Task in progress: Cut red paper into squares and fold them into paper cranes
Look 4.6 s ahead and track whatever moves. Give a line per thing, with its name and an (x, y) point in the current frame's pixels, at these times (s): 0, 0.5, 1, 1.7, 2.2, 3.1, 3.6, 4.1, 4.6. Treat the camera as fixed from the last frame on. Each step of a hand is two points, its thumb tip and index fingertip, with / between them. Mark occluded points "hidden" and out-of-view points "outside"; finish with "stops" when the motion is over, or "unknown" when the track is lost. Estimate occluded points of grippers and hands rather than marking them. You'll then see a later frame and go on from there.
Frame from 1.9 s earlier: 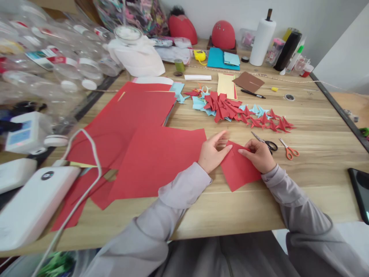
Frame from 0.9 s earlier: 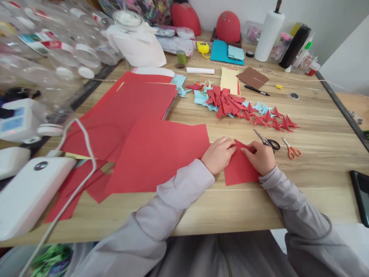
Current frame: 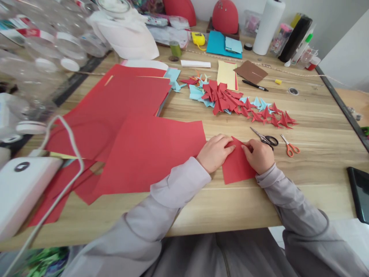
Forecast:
small red paper square: (238, 163) (238, 162) (236, 163) (236, 163) (233, 166) stops
right hand: (243, 146)/(245, 149) (249, 149)/(244, 147) (244, 147)/(245, 150) (244, 148)/(245, 149) (240, 152)/(238, 150) (233, 164)/(233, 151) stops

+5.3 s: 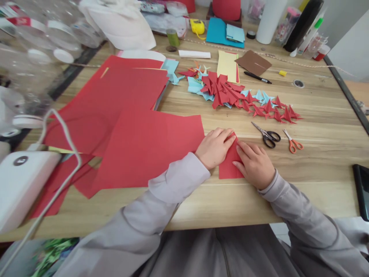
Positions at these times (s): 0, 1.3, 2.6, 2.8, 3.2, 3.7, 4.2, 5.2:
small red paper square: (231, 162) (231, 162) (234, 164) (235, 164) (236, 162) (233, 151) stops
left hand: (232, 144)/(235, 138) (232, 145)/(237, 137) (236, 149)/(237, 138) (236, 150)/(237, 139) (235, 149)/(237, 138) (234, 140)/(236, 130) (232, 137)/(235, 128) (232, 143)/(231, 144)
right hand: (234, 161)/(234, 148) (234, 161)/(235, 148) (235, 159)/(235, 149) (234, 160)/(235, 147) (235, 166)/(237, 148) (235, 171)/(238, 154) (238, 152)/(239, 138) (224, 138)/(231, 124)

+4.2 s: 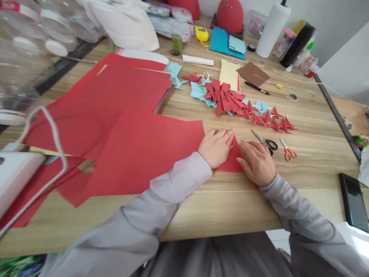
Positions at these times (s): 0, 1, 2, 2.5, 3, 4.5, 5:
left hand: (233, 144)/(235, 135) (231, 150)/(230, 151) (232, 148)/(231, 148) (233, 148)/(233, 143) (234, 145)/(236, 133) (222, 142)/(220, 137) (221, 143)/(220, 140)
right hand: (239, 159)/(239, 146) (226, 145)/(231, 131) (231, 140)/(231, 132) (233, 149)/(233, 138) (231, 156)/(234, 140) (233, 143)/(227, 140) (230, 145)/(227, 145)

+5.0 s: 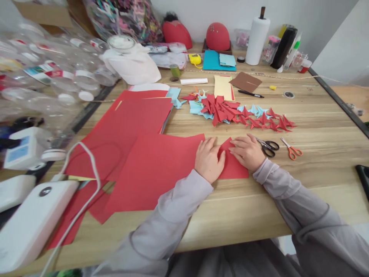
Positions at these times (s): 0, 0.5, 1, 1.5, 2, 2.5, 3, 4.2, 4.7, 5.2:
small red paper square: (232, 162) (231, 163) (236, 168) stops
left hand: (222, 151)/(221, 147) (224, 149)/(224, 153) (229, 150)/(232, 150) (233, 154)/(235, 151) (235, 157)/(237, 154) stops
right hand: (231, 151)/(228, 152) (231, 151)/(228, 151) (233, 150)/(228, 150) (234, 150)/(230, 148) (235, 150)/(230, 143) (235, 149)/(230, 142) (237, 148)/(229, 142) (233, 150)/(231, 138) (234, 150)/(230, 143) (234, 150)/(229, 143)

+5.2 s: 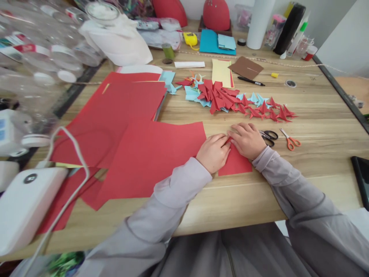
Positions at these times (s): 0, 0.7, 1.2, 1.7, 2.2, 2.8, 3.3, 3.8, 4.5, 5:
left hand: (230, 148)/(232, 144) (229, 152)/(230, 148) (220, 171)/(218, 175) (227, 143)/(230, 142) (231, 144)/(232, 141) (229, 143)/(230, 139) (227, 144)/(231, 139) (227, 144)/(230, 140) (230, 143)/(230, 141) (226, 157)/(225, 158)
right hand: (232, 139)/(227, 133) (232, 139)/(227, 133) (233, 139)/(228, 133) (233, 139)/(230, 131) (232, 138)/(228, 134) (235, 136)/(231, 129) (235, 137)/(231, 128) (234, 136)/(232, 127) (232, 137)/(228, 133) (234, 138)/(228, 132)

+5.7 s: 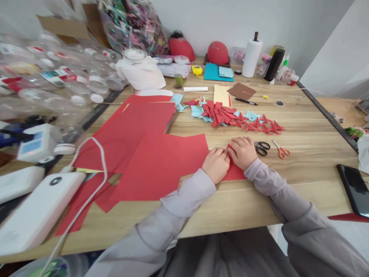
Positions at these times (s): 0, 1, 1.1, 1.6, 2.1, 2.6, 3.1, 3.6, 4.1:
small red paper square: (233, 168) (234, 166) (235, 150) (227, 149) (228, 147) (229, 150) (235, 148) (238, 146) (235, 147)
left hand: (228, 159)/(229, 157) (229, 155)/(229, 146) (228, 151)/(223, 136) (223, 156)/(227, 159) (226, 156)/(225, 159) (233, 156)/(233, 157) (228, 157)/(230, 158) (220, 151)/(223, 152) (224, 153)/(226, 152)
right hand: (230, 149)/(227, 145) (234, 152)/(236, 151) (239, 144)/(241, 145) (236, 157)/(231, 156) (234, 155)/(233, 157) (232, 157)/(231, 159) (235, 154)/(230, 157) (240, 149)/(236, 152) (238, 151)/(234, 154)

